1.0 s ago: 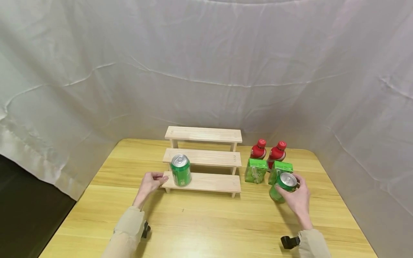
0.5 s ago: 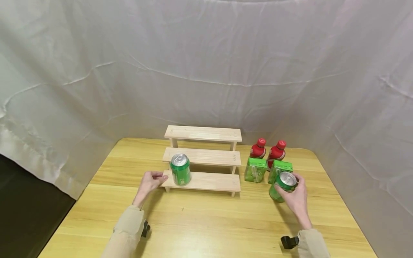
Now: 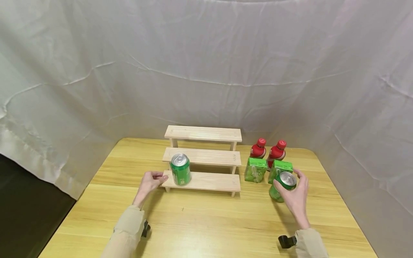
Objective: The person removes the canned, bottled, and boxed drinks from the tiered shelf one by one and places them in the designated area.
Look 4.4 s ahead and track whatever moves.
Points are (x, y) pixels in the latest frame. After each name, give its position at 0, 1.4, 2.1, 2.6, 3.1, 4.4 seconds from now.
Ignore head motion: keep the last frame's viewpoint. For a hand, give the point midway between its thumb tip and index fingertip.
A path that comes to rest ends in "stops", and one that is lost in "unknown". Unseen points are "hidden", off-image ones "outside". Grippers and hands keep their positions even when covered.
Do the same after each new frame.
green soda can: (181, 170) (181, 170) (181, 170) (179, 169) (181, 169) (235, 173)
right hand: (286, 176) (214, 160) (184, 162) (179, 162) (180, 163) (236, 166)

